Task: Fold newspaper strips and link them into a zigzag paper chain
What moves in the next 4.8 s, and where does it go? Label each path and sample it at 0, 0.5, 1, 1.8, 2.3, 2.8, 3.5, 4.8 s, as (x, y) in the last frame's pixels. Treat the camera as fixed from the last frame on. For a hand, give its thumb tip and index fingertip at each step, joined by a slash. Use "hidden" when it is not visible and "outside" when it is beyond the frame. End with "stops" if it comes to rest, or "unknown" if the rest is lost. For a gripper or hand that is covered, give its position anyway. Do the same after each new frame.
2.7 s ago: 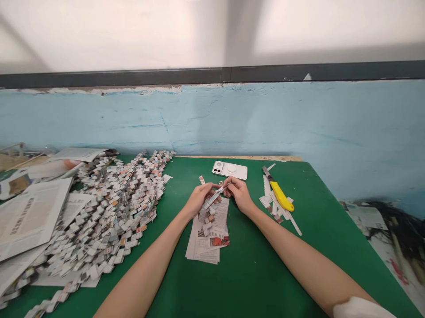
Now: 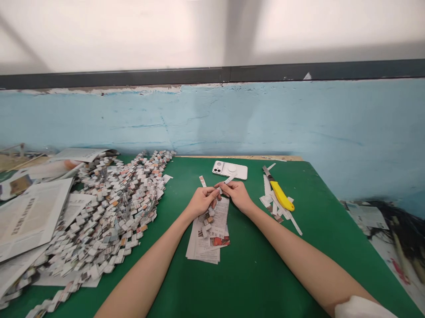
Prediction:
folded newspaper strip: (225, 182) (226, 182) (220, 189) (218, 190) (219, 188) (218, 187) stops
left hand: (220, 189)/(220, 200) (220, 189)/(220, 200) (219, 189)/(219, 201) (219, 189)/(219, 200) (218, 187)/(219, 198) (217, 185)/(218, 195) (214, 183)/(215, 190) (213, 183)/(212, 190)
right hand: (220, 183)/(216, 189) (225, 179)/(218, 183) (222, 187)/(215, 178) (223, 189)/(212, 179) (221, 182)/(219, 189) (222, 181)/(223, 190) (221, 182)/(223, 193) (220, 186)/(225, 197)

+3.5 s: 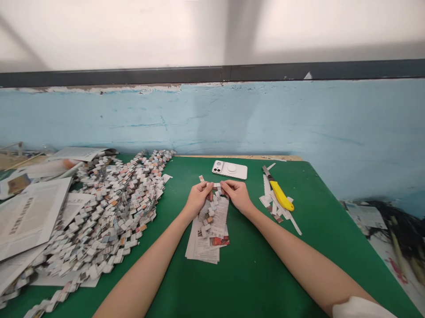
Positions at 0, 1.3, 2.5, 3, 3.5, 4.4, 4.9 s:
right hand: (221, 182)/(222, 192) (220, 186)/(224, 197) (216, 190)/(218, 200) (216, 188)/(218, 200) (217, 187)/(219, 200) (215, 189)/(215, 187) (217, 185)/(216, 186)

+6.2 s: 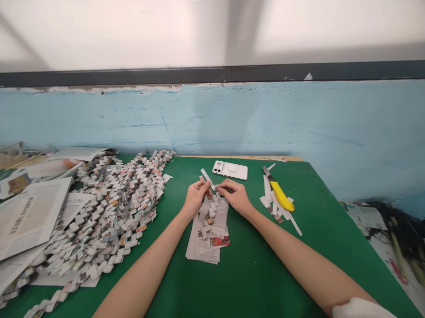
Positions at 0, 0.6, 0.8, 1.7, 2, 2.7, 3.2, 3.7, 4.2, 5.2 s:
folded newspaper strip: (208, 179) (210, 179) (211, 180) (208, 179) (209, 179) (223, 182) (219, 187) stops
left hand: (211, 182)/(211, 187) (214, 183)/(212, 190) (215, 184)/(213, 191) (213, 184)/(211, 188) (214, 184)/(212, 189) (219, 187)/(218, 189) stops
right hand: (217, 188)/(216, 191) (216, 189)/(216, 193) (216, 189)/(217, 194) (214, 190)/(215, 191) (215, 190)/(217, 198) (220, 184)/(219, 191) (222, 186)/(215, 178) (223, 185)/(212, 178) (221, 183)/(215, 179) (220, 184)/(214, 185)

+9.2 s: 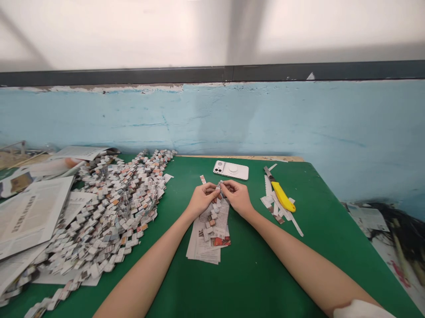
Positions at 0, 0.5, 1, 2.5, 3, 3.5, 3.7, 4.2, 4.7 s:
right hand: (220, 185)/(220, 188) (220, 187)/(218, 189) (218, 188)/(216, 189) (216, 191)/(216, 191) (217, 188)/(218, 192) (215, 194)/(222, 202) stops

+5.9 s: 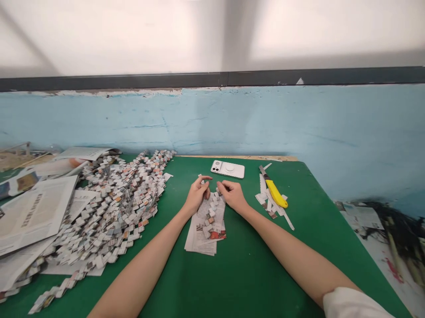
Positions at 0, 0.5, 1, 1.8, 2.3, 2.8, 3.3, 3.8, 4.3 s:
short zigzag newspaper chain: (212, 211) (214, 210) (213, 214) (217, 215) (218, 217) (221, 219) stops
left hand: (210, 181)/(212, 180) (218, 186)/(217, 186) (218, 196)/(224, 186) (225, 192)/(222, 184) (227, 194)/(225, 184) (229, 197)/(227, 188) (229, 197)/(229, 189) (231, 199)/(232, 193) (231, 198)/(230, 190)
right hand: (218, 183)/(223, 195) (226, 174)/(225, 175) (229, 181)/(229, 179) (234, 194)/(233, 195) (233, 196)/(233, 198) (234, 197)/(234, 201) (237, 194)/(238, 201) (238, 196)/(240, 203) (237, 195)/(233, 200)

